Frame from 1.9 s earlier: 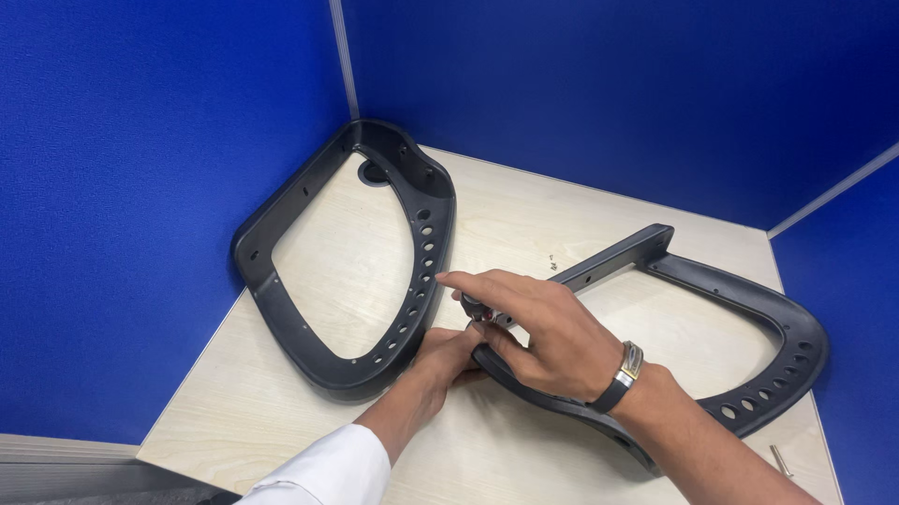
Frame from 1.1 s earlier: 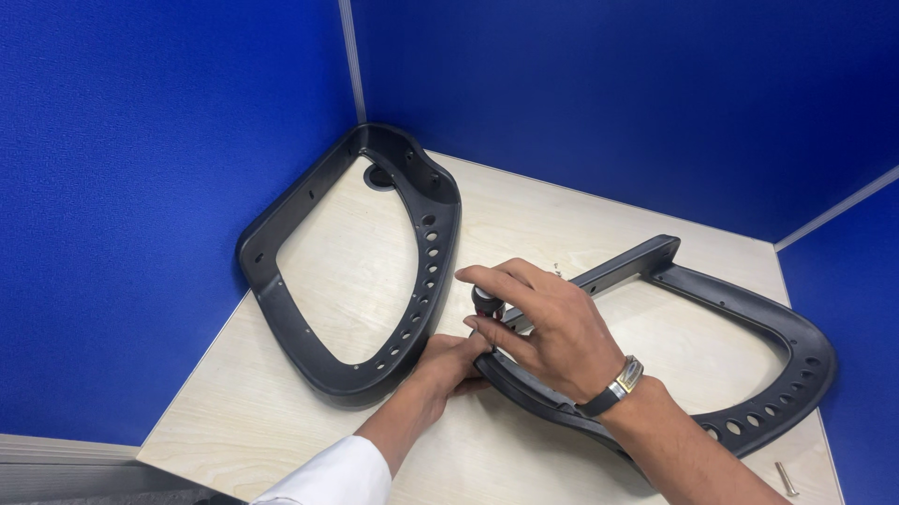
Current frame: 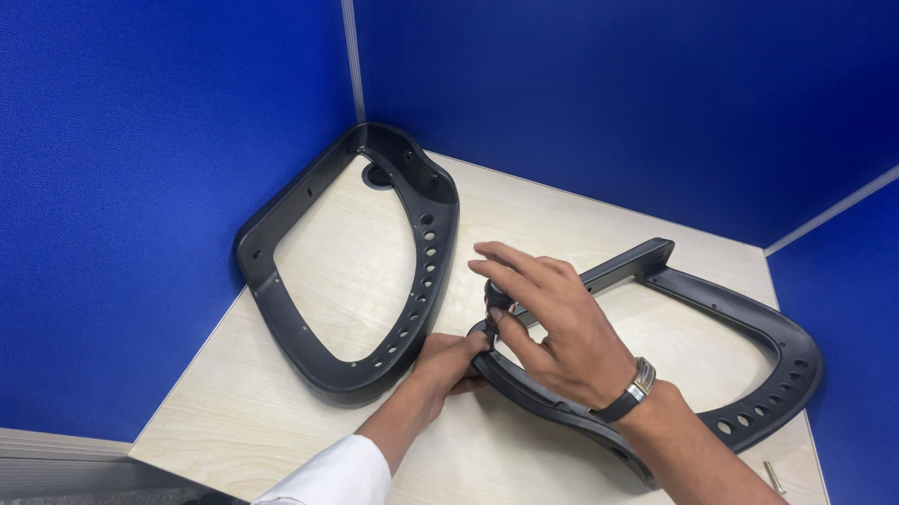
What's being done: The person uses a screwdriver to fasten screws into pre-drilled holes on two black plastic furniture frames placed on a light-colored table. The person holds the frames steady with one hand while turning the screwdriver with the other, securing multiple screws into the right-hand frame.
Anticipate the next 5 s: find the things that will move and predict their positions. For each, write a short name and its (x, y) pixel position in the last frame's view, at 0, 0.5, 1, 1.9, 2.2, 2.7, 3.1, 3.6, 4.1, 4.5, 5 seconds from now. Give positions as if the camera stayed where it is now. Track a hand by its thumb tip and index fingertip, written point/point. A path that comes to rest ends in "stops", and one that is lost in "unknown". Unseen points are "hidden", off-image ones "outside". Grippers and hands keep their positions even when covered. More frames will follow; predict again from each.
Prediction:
black and red screwdriver: (496, 304) (497, 303) (507, 299) (509, 300) (505, 306) (502, 305) (509, 300) (509, 298) (513, 295) (516, 295) (506, 302)
right hand: (493, 316)/(477, 266) (495, 312)/(479, 256) (503, 305)/(498, 246) (497, 312)/(495, 259) (500, 321)/(488, 265) (500, 316)/(484, 263) (503, 310)/(492, 262) (493, 304)/(489, 260) (500, 300)/(504, 253) (506, 297)/(504, 252) (496, 307)/(484, 263)

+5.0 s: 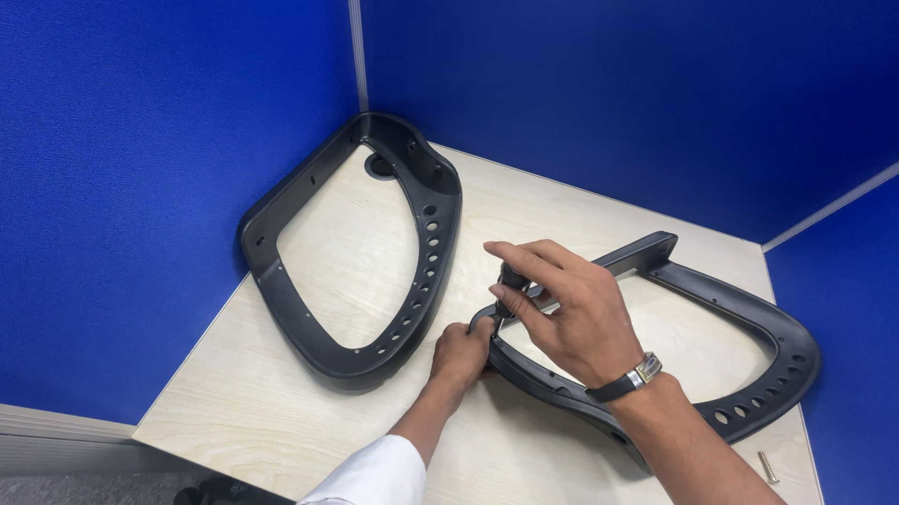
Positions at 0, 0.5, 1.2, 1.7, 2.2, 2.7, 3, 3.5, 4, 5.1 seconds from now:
right hand: (501, 293)/(489, 249) (519, 296)/(494, 243) (497, 316)/(477, 257) (507, 314)/(479, 270) (487, 315)/(477, 264) (481, 309)/(473, 265) (485, 308)/(480, 260) (483, 305)/(483, 264) (487, 321)/(466, 279) (498, 326)/(470, 284)

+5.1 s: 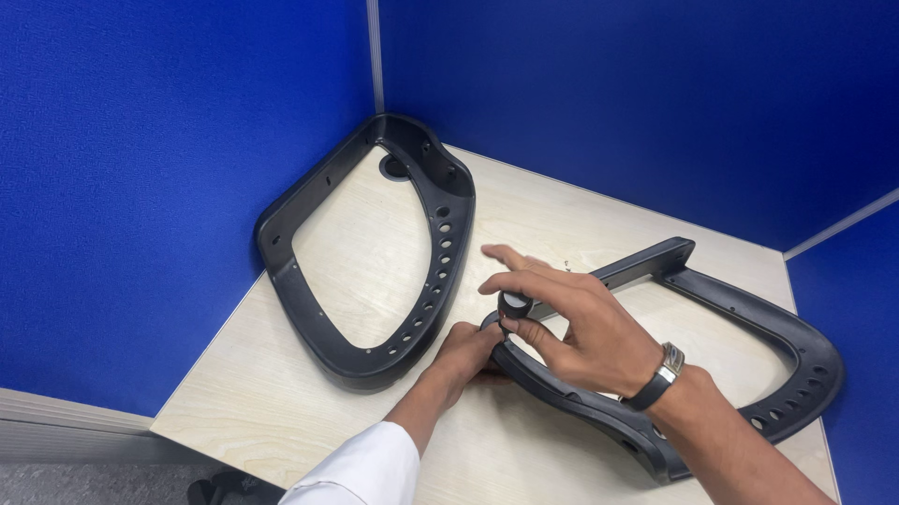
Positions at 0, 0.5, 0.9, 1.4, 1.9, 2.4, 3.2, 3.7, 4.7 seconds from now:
black and red screwdriver: (513, 307) (510, 302) (516, 300) (528, 296) (523, 303) (497, 302) (510, 296) stops
left hand: (500, 324)/(514, 346) (500, 326)/(512, 346) (503, 326)/(512, 349) (498, 325)/(511, 347) (509, 344)/(510, 349) (510, 341)/(514, 348) (507, 337)/(512, 351) (504, 337)/(509, 353) (501, 334)/(507, 351)
right hand: (509, 331)/(482, 288) (499, 320)/(484, 273) (513, 318)/(483, 298) (506, 314)/(499, 259) (522, 319)/(487, 285) (492, 320)/(470, 277) (500, 312)/(473, 244) (519, 313)/(502, 291) (516, 308)/(501, 285)

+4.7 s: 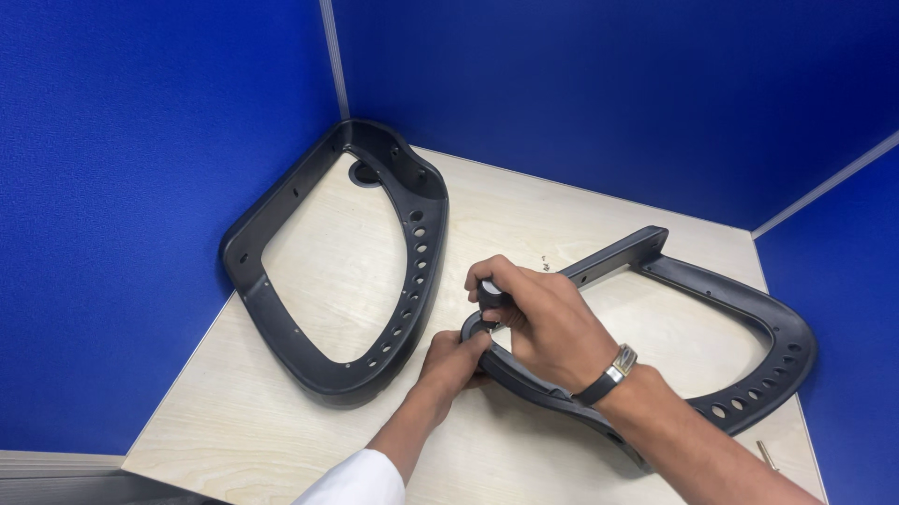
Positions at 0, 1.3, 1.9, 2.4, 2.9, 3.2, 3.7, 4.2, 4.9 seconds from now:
right hand: (494, 310)/(476, 289) (494, 303)/(460, 275) (500, 318)/(474, 301) (521, 299)/(481, 277) (489, 315)/(454, 293) (514, 304)/(484, 289) (503, 308)/(480, 297) (506, 307)/(485, 289) (509, 292)/(483, 266)

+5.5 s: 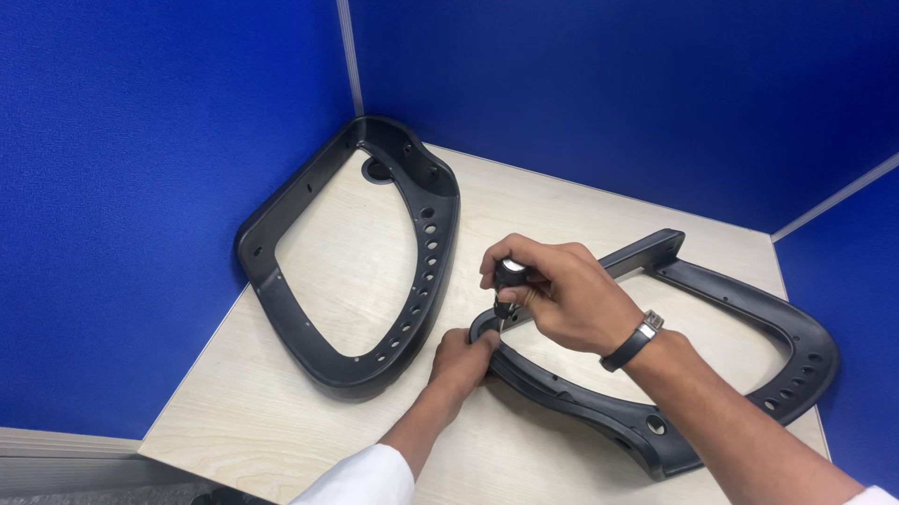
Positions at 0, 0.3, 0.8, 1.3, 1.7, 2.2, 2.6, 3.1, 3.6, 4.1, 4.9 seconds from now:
right hand: (506, 294)/(486, 276) (511, 288)/(486, 268) (520, 292)/(486, 272) (511, 295)/(492, 274) (515, 298)/(479, 293) (492, 301)/(478, 282) (511, 297)/(481, 289) (498, 297)/(468, 250) (509, 304)/(478, 283) (500, 290)/(459, 259) (517, 297)/(481, 252)

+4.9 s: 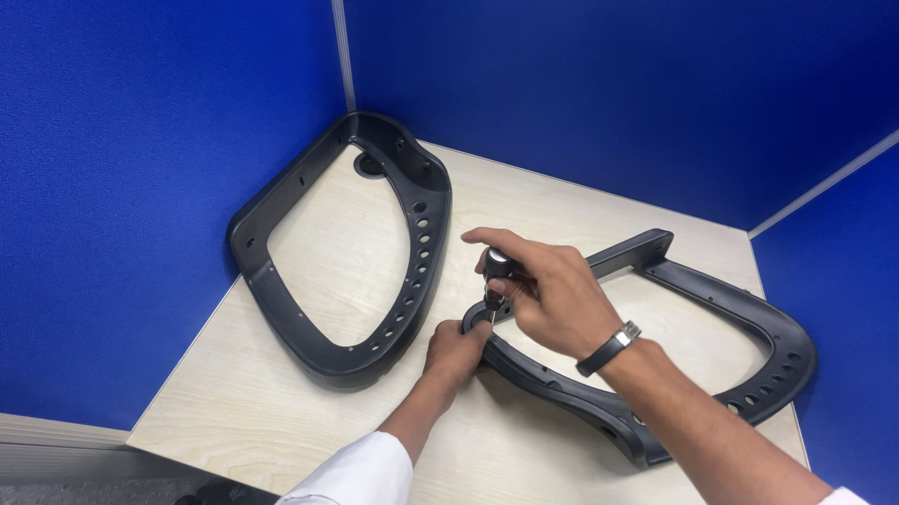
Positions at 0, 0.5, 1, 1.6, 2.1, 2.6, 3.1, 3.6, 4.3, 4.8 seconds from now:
black and red screwdriver: (496, 278) (497, 283) (495, 281) (493, 284) (510, 261) (627, 276) (599, 264) (614, 275) (641, 293) (715, 422)
right hand: (506, 287)/(471, 243) (515, 288)/(481, 274) (498, 284)/(476, 253) (505, 293)/(473, 276) (514, 260)/(489, 232) (559, 231)/(568, 236) (537, 253)/(555, 254) (540, 256)/(556, 262) (580, 234)/(581, 237) (620, 362)/(626, 383)

